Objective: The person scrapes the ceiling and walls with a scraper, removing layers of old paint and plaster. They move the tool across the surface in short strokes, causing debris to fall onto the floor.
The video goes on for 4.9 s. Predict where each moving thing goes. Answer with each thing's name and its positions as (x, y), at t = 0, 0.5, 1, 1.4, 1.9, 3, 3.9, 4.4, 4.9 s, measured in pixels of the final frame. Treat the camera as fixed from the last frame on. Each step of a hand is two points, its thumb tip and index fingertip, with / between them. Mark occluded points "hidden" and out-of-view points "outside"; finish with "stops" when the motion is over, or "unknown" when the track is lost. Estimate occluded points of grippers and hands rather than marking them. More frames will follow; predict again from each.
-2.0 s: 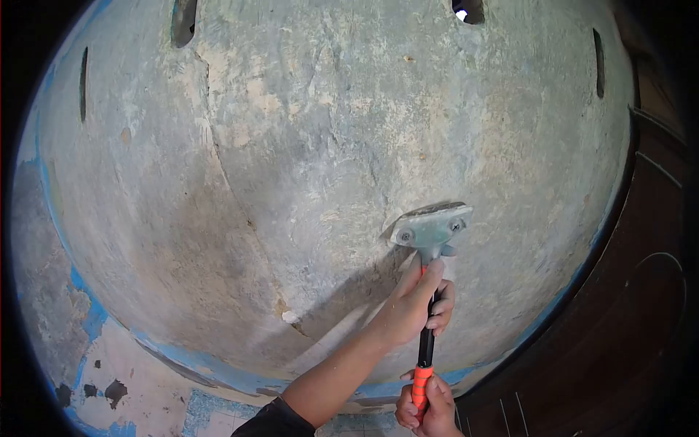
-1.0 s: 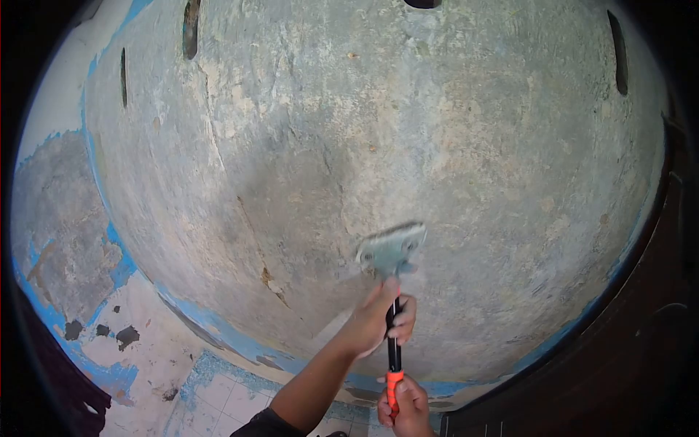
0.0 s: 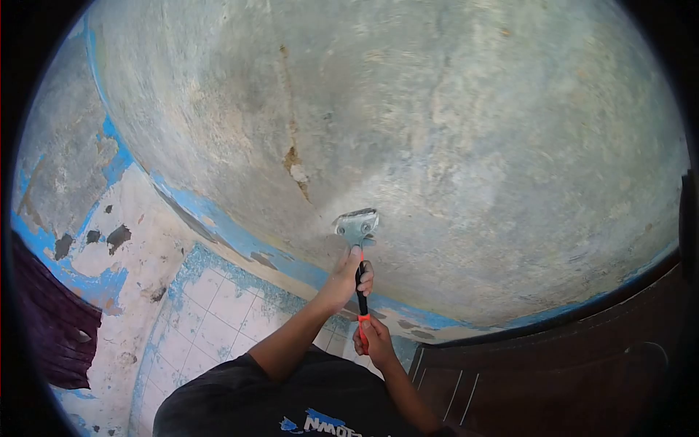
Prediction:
metal scraper with black and orange handle: (360, 273) (305, 241) (285, 235) (266, 225) (265, 220) (275, 226) (274, 229) (274, 233) (276, 241)
left hand: (357, 246)/(364, 260) (300, 221)/(303, 233) (280, 217)/(280, 230) (250, 197)/(254, 228) (250, 193)/(254, 221) (269, 211)/(273, 222) (260, 203)/(267, 233) (264, 208)/(267, 232) (266, 216)/(270, 240)
right hand: (366, 320)/(352, 321) (303, 283)/(290, 288) (285, 274)/(277, 288) (268, 267)/(264, 280) (264, 265)/(256, 273) (270, 266)/(263, 272) (271, 264)/(266, 269) (278, 266)/(272, 272) (279, 274)/(277, 282)

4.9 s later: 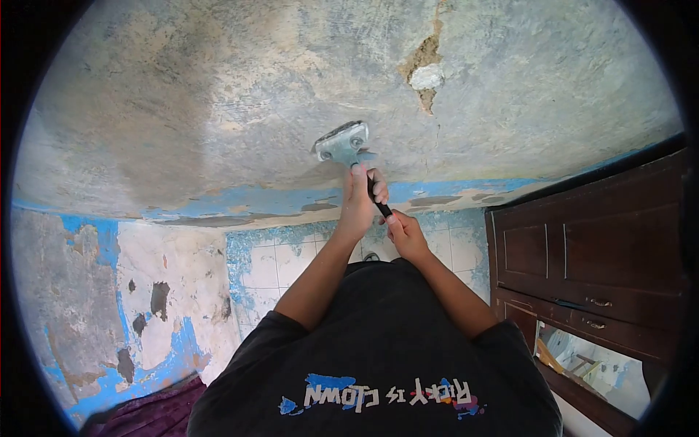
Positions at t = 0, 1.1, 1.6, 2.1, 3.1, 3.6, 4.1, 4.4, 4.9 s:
metal scraper with black and orange handle: (369, 184) (378, 189) (437, 209) (503, 214) (498, 206) (495, 208) stops
left hand: (355, 160)/(373, 187) (361, 168)/(384, 197) (435, 191)/(435, 196) (502, 205)/(495, 204) (496, 198)/(488, 192) (495, 200)/(483, 191) (490, 200)/(475, 191) (490, 201)/(475, 191) (491, 201)/(480, 193)
right hand: (387, 217)/(384, 227) (397, 230)/(397, 242) (455, 245)/(457, 249) (517, 239)/(519, 246) (510, 227)/(511, 234) (505, 230)/(507, 237) (506, 226)/(507, 231) stops

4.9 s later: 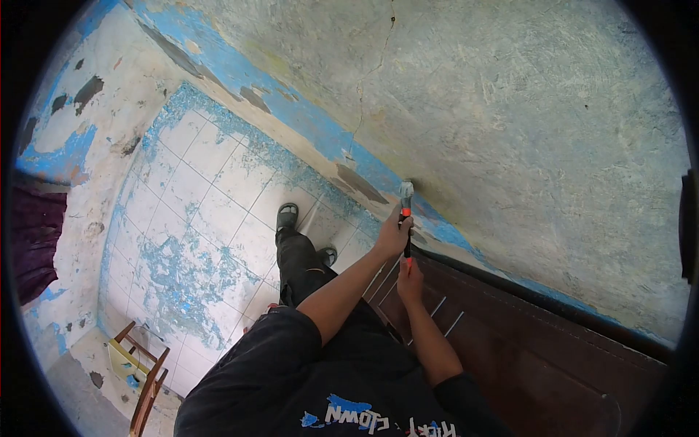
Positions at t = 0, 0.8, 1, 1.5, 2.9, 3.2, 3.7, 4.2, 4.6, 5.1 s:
metal scraper with black and orange handle: (406, 226) (400, 219) (401, 222) (395, 214) (345, 191) (335, 182) (341, 183) (345, 175) (348, 177) (350, 182)
left hand: (409, 220)/(406, 205) (406, 211)/(397, 195) (405, 213)/(397, 199) (398, 204)/(391, 189) (382, 197)/(365, 209) (359, 187)/(343, 183) (373, 176)/(366, 187) (380, 166)/(357, 178) (383, 172)/(360, 181) (386, 173)/(364, 182)
right hand: (404, 258)/(403, 266) (398, 253)/(401, 256) (397, 256)/(398, 257) (393, 248)/(395, 255) (308, 195)/(307, 204) (292, 176)/(281, 187) (305, 180)/(291, 190) (307, 170)/(292, 184) (304, 169)/(292, 186) (305, 178)/(294, 196)

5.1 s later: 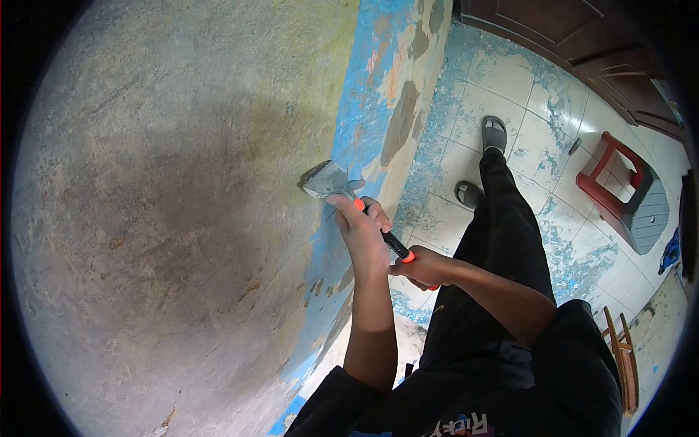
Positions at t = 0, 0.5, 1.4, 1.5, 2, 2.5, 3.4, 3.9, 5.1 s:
metal scraper with black and orange handle: (371, 217) (375, 212) (373, 212) (376, 203) (374, 201) (373, 206) (377, 202) (377, 195) (380, 178)
left hand: (326, 193)/(362, 203) (329, 187)/(365, 188) (330, 184)/(365, 179) (333, 174)/(369, 173) (329, 170)/(367, 190) (333, 175)/(366, 172) (332, 173)/(365, 167) (330, 166)/(367, 160) (335, 134)/(374, 146)
right hand: (388, 270)/(413, 279) (391, 264)/(416, 272) (390, 263)/(416, 270) (389, 254)/(414, 265) (386, 258)/(413, 268) (386, 264)/(412, 272) (393, 257)/(418, 267) (395, 254)/(423, 262) (393, 245)/(421, 253)

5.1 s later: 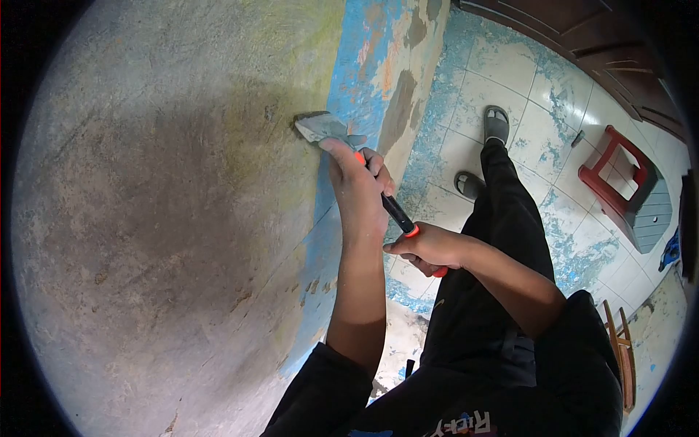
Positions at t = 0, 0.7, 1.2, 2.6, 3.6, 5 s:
metal scraper with black and orange handle: (372, 180) (372, 166) (370, 182) (378, 173) (384, 133) (375, 161)
left hand: (322, 135)/(365, 146) (319, 124)/(368, 127) (316, 145)/(366, 142) (325, 137)/(367, 146) (328, 87)/(376, 91) (323, 123)/(363, 140)
right hand: (388, 248)/(416, 256) (387, 237)/(416, 245) (389, 245)/(422, 258) (415, 214)/(426, 238) (418, 183)/(428, 214) (409, 210)/(419, 236)

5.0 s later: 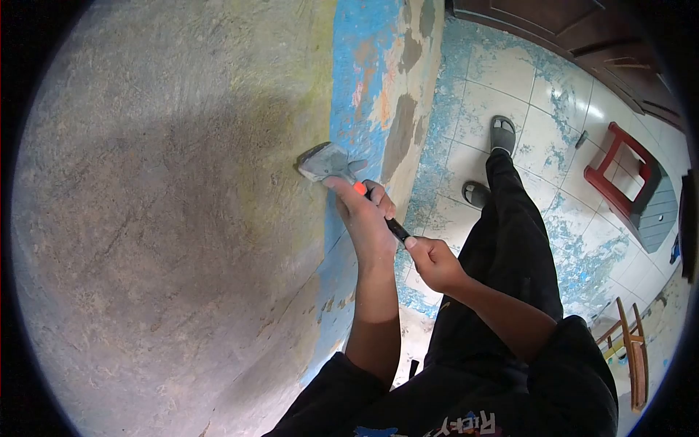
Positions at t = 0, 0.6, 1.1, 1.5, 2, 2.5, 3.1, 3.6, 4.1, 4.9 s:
metal scraper with black and orange handle: (374, 203) (376, 182) (376, 195) (378, 153) (376, 184) (378, 134) (380, 163) (381, 140) (384, 75) (385, 122)
left hand: (323, 177)/(361, 186) (324, 152)/(366, 145) (324, 168)/(365, 176) (323, 117)/(370, 119) (321, 155)/(368, 146) (319, 98)/(372, 107) (321, 129)/(371, 127) (326, 104)/(372, 126) (327, 29)/(376, 49) (326, 82)/(380, 89)
right hand: (407, 242)/(417, 264) (411, 224)/(422, 248) (410, 235)/(421, 258) (413, 201)/(424, 230) (412, 226)/(425, 251) (414, 187)/(422, 219) (419, 210)/(431, 239) (418, 192)/(429, 220) (425, 135)/(440, 171) (431, 175)/(443, 206)

